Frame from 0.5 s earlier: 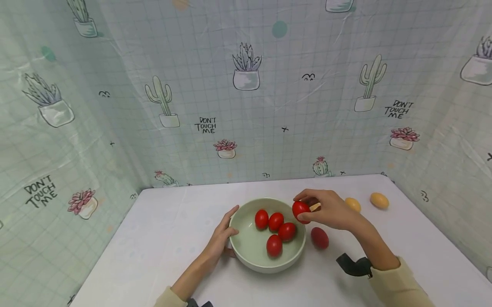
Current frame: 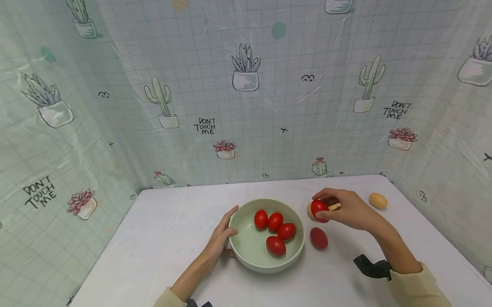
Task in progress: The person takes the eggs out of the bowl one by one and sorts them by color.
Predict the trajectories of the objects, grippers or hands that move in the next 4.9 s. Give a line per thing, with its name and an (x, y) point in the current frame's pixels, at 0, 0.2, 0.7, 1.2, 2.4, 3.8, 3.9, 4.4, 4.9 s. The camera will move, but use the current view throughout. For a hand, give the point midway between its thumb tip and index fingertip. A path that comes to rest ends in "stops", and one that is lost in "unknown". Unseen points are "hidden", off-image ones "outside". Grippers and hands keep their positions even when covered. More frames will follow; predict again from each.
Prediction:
red egg: (320, 210) (325, 212) (336, 211) (343, 219) (341, 233) stops
right hand: (314, 209) (319, 211) (331, 209) (337, 216) (334, 230) (338, 225) (339, 223) (334, 215) (314, 215)

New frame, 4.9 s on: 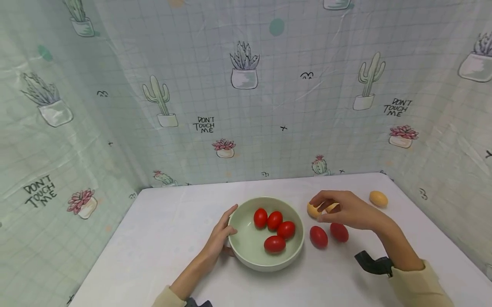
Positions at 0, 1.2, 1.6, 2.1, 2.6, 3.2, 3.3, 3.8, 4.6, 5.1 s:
red egg: (274, 244) (274, 244) (273, 245) (271, 246) (271, 247) (270, 241) (271, 238) (278, 226) (293, 215) (307, 212)
right hand: (313, 213) (268, 229) (265, 241) (264, 250) (263, 255) (264, 248) (265, 244) (271, 231) (285, 218) (300, 216)

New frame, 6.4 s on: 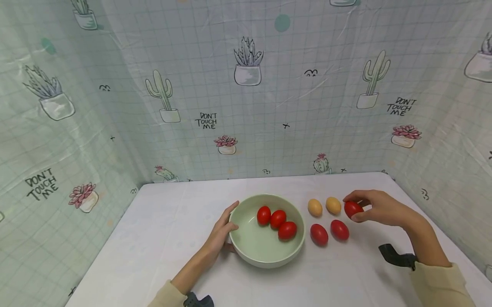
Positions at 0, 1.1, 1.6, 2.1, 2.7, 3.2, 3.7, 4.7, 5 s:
red egg: (354, 210) (363, 224) stops
right hand: (347, 212) (355, 223) (355, 226) (356, 226) (356, 224) (359, 220) (356, 209) (313, 208) (295, 210)

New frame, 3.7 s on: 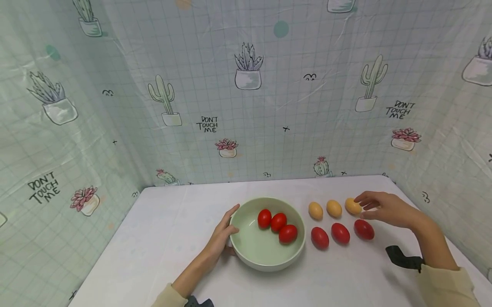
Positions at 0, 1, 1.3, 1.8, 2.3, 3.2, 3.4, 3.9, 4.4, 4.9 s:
red egg: (288, 234) (288, 234) (288, 234) (288, 234) (287, 235) (278, 241) (276, 243) (271, 243) (270, 242) (275, 231)
right hand: (356, 211) (313, 211) (296, 213) (280, 225) (278, 230) (271, 240) (269, 242) (265, 250) (265, 247) (268, 237)

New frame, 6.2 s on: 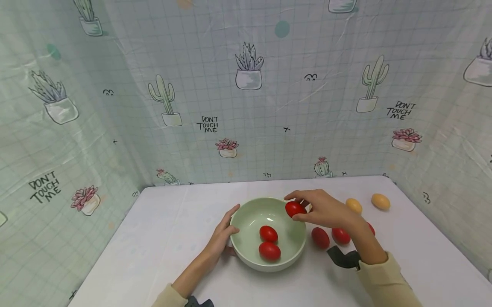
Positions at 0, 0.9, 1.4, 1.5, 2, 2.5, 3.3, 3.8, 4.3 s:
red egg: (296, 210) (318, 203) (337, 202) (339, 202) (352, 204) (368, 201) (384, 206) (388, 213) (388, 220)
right hand: (288, 210) (311, 205) (329, 205) (332, 205) (344, 206) (360, 202) (376, 205) (383, 212) (381, 217)

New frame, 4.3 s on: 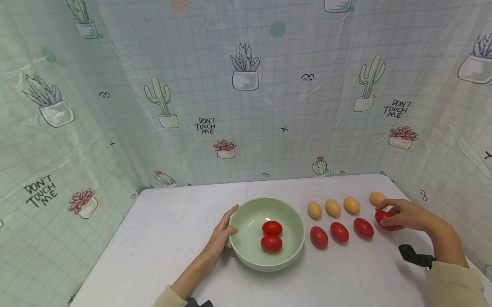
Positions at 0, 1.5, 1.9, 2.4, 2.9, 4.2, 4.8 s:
right hand: (379, 217) (380, 223) (380, 221) (379, 211) (358, 202) (280, 215) (264, 228)

